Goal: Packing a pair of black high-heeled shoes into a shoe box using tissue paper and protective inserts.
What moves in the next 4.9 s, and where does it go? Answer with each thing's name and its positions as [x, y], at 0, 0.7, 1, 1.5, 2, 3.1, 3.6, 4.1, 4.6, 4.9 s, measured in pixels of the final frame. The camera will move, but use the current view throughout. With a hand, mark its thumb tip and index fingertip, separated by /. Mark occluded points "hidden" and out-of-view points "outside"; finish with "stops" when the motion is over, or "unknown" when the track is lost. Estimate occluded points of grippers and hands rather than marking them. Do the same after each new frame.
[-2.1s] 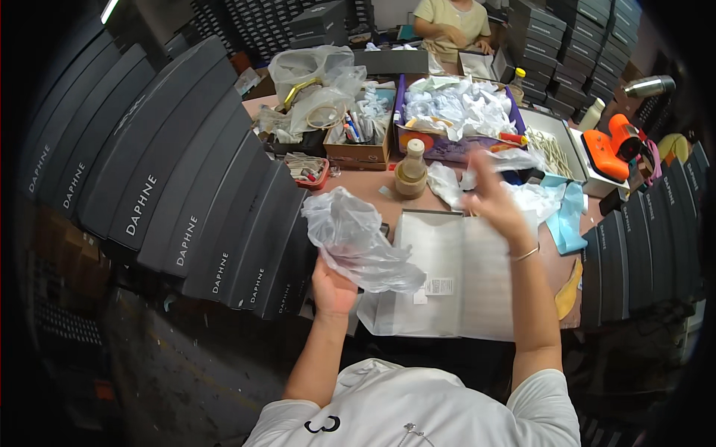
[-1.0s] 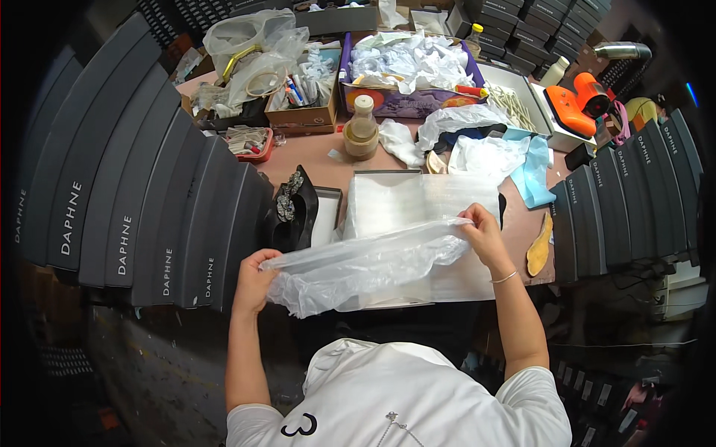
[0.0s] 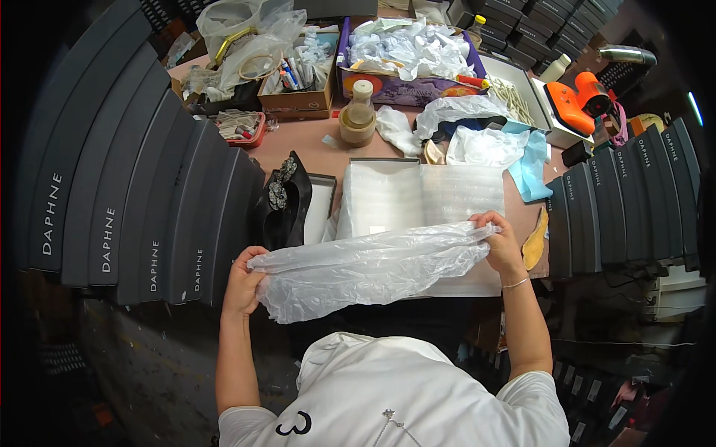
white tissue paper sheet: [371, 268] [374, 260] [374, 268] [364, 271] [385, 262] [359, 226] [373, 213] [384, 212] [397, 199] [396, 205]
black high-heeled shoe with jeweled flower: [272, 212] [272, 212] [272, 212] [272, 212] [272, 212] [272, 212] [272, 212] [272, 212] [268, 228] [258, 231]
left hand: [269, 266]/[266, 254] [274, 255]/[281, 248] [261, 249]/[273, 253] [282, 252]/[286, 231] [289, 226]/[291, 220] [334, 212]/[330, 198] [317, 190]/[325, 184] [354, 201]/[360, 198] [272, 244]/[249, 223] [242, 243]/[229, 209]
right hand: [474, 231]/[475, 223] [475, 240]/[477, 234] [479, 246]/[479, 245] [388, 249]/[383, 222] [499, 250]/[502, 246] [410, 235]/[409, 230] [446, 263]/[449, 252] [441, 202]/[452, 181] [424, 211]/[425, 216] [413, 203]/[415, 208]

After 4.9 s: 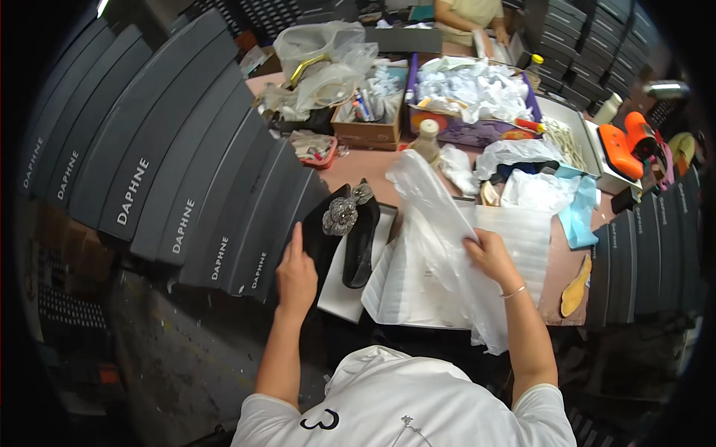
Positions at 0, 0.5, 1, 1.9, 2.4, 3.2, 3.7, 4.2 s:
white tissue paper sheet: [450, 240] [388, 276] [393, 277] [387, 275] [386, 313] [398, 291] [403, 260] [397, 290]
black high-heeled shoe with jeweled flower: [322, 246] [398, 349] [395, 345] [397, 342] [373, 353] [376, 330] [404, 324] [397, 331]
left hand: [304, 255]/[297, 222] [395, 312]/[418, 320] [380, 315]/[404, 306] [400, 323]/[412, 300] [389, 306]/[399, 286] [382, 292]/[381, 264] [394, 286]/[387, 261] [393, 295]/[379, 259]
right hand: [465, 240]/[466, 245] [436, 315]/[429, 305] [448, 307]/[446, 306] [453, 285]/[442, 277] [413, 318]/[400, 306] [439, 268]/[447, 269] [389, 290]/[396, 288] [401, 339]/[400, 316]

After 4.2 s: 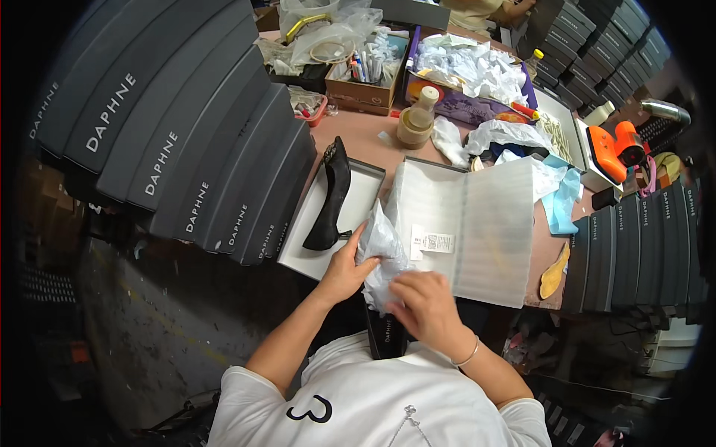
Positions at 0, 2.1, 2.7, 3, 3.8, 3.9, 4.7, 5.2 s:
white tissue paper sheet: [381, 255] hidden [556, 242] stops
white tissue paper sheet: [503, 134] [503, 134] [503, 134] [503, 134] [391, 216] [378, 211] [393, 274] [404, 262]
black high-heeled shoe with jeweled flower: [384, 296] hidden [548, 267] stops
open shoe box: [428, 226] [405, 223] [408, 230] [411, 230] [418, 210] stops
white foam liner sheet: [475, 229] [448, 229] [427, 233] [437, 225] stops
left hand: [381, 258]/[367, 218] [476, 275]/[480, 258] [383, 238]/[375, 218] [386, 241]/[369, 208] [398, 181]/[401, 170] [399, 183]/[400, 169] [394, 254]/[390, 250] [353, 268]/[359, 239]
right hand: [390, 305]/[392, 279] [567, 244]/[572, 227] [441, 235]/[451, 221] [494, 180]/[509, 160] [428, 273]/[446, 250] [430, 278]/[454, 249] [462, 274]/[470, 235] [455, 260]/[457, 255]

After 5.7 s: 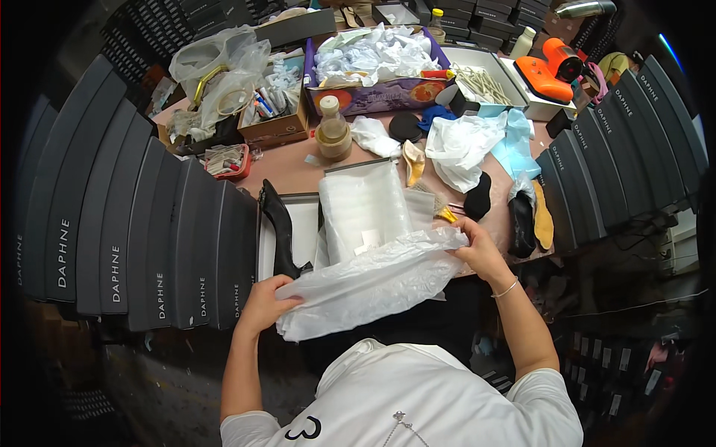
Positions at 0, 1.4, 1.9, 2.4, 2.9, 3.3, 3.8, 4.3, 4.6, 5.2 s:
white tissue paper sheet: [369, 285] [363, 261] [370, 270] [375, 263] [377, 248] [365, 233] [394, 213] [334, 233] [333, 286] [330, 292]
black high-heeled shoe with jeweled flower: [281, 229] [281, 229] [281, 229] [281, 229] [281, 229] [281, 229] [289, 230] [357, 351] [390, 368] [376, 347]
left hand: [300, 297]/[294, 284] [271, 266]/[270, 256] [267, 270]/[273, 270] [279, 274]/[287, 262] [282, 262]/[292, 239] [262, 258]/[248, 231] [290, 240]/[288, 235] [333, 348]/[350, 321] [365, 308]/[381, 291] [352, 305]/[354, 288]
right hand: [445, 248]/[447, 234] [453, 236]/[456, 204] [473, 235]/[474, 237] [435, 238]/[437, 229] [487, 225]/[489, 216] [387, 234]/[396, 221] [408, 221]/[418, 220] [376, 279]/[371, 269] [393, 321]/[384, 308] [414, 305]/[411, 287]

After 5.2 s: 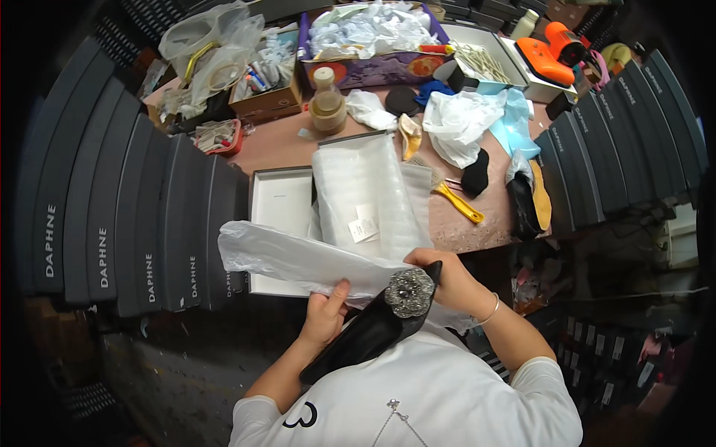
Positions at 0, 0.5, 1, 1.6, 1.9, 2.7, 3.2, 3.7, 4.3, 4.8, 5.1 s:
white tissue paper sheet: [324, 268] [336, 267] [370, 272] [349, 243] [355, 280] [372, 255] [345, 226] [349, 240] [313, 233] [284, 235] [275, 190]
black high-heeled shoe with jeweled flower: [373, 326] [373, 326] [379, 334] [365, 304] [341, 320] [350, 300] [339, 268] [363, 294] [346, 288] [322, 281] [316, 226]
left hand: [347, 282]/[350, 264] [344, 281]/[348, 263] [387, 317]/[401, 285] [351, 293]/[354, 277] [345, 268]/[346, 230] [346, 268]/[339, 234] [323, 238]/[313, 212] [347, 258]/[330, 225] [324, 254]/[307, 217] [296, 250]/[279, 230] [282, 216]/[268, 188]
right hand: [411, 282]/[408, 263] [421, 283]/[416, 272] [439, 297]/[421, 279] [427, 255]/[414, 214] [385, 271]/[360, 270] [394, 227]/[404, 223] [369, 208]/[384, 212] [351, 300]/[350, 292] [333, 242]/[330, 220] [308, 250]/[299, 219] [359, 296]/[338, 245]

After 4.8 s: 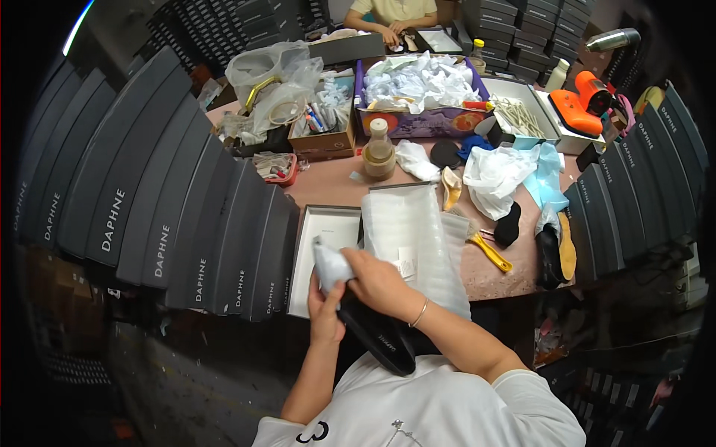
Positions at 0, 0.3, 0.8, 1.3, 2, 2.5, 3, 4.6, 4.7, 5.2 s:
white tissue paper sheet: [331, 265] [331, 225] [561, 219] [554, 196] [494, 217] [407, 224] [361, 241] hidden hidden hidden
black high-heeled shoe with jeweled flower: [361, 310] [361, 260] [552, 258] [547, 242] [497, 269] [435, 266] [397, 280] [484, 252] [483, 253] [474, 251]
white translucent shoe bag: [498, 178] [498, 178] [489, 171] [428, 155] [372, 158] [347, 189] [338, 202] [524, 261] [519, 250] [491, 242]
left hand: [341, 280]/[326, 261] [335, 247]/[323, 222] [456, 168]/[455, 163] [405, 213]/[396, 206] [401, 194]/[398, 188] [343, 245]/[336, 240] [335, 231]/[337, 217] [465, 362]/[484, 367] [465, 351]/[490, 345] [399, 194]/[407, 191]
right hand: [351, 282]/[347, 253] [392, 326]/[381, 279] [555, 305]/[538, 283] [556, 293]/[536, 265] [516, 321]/[491, 293] [467, 293]/[441, 276] [447, 308]/[416, 286] [488, 275]/[482, 252] [487, 273]/[479, 251] [491, 274]/[476, 251]

